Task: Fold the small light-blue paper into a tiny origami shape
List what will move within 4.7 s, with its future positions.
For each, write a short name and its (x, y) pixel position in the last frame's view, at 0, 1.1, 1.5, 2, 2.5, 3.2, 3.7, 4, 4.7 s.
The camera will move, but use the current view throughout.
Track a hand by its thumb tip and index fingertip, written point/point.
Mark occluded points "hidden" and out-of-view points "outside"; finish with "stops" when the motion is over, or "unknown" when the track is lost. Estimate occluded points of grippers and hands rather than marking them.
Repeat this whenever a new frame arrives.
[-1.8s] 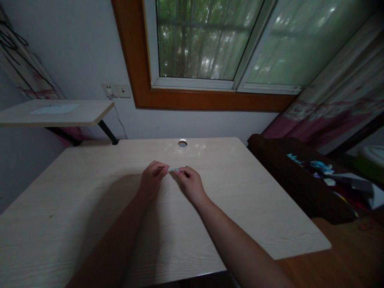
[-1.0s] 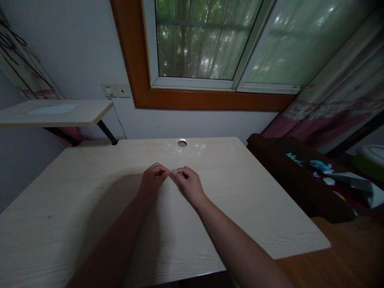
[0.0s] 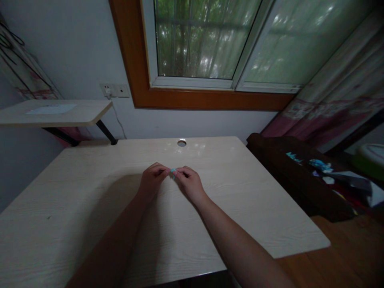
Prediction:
right hand: (174, 172)/(173, 173) (174, 173)/(173, 176) (177, 171)/(175, 174) (180, 170)/(180, 172) (178, 171)/(179, 168) (175, 173)/(174, 172) stops

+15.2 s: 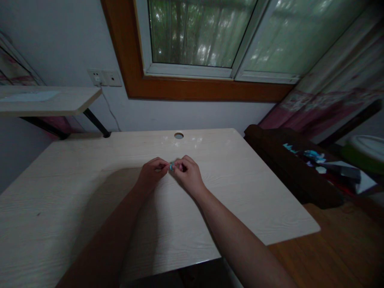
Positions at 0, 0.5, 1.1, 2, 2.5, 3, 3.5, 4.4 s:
left hand: (169, 167)/(170, 167) (168, 167)/(169, 167) (168, 167)/(169, 168) (168, 167)/(170, 167) (169, 167)/(170, 168) (169, 166)/(170, 168) (169, 167)/(170, 168) (164, 161)/(165, 157)

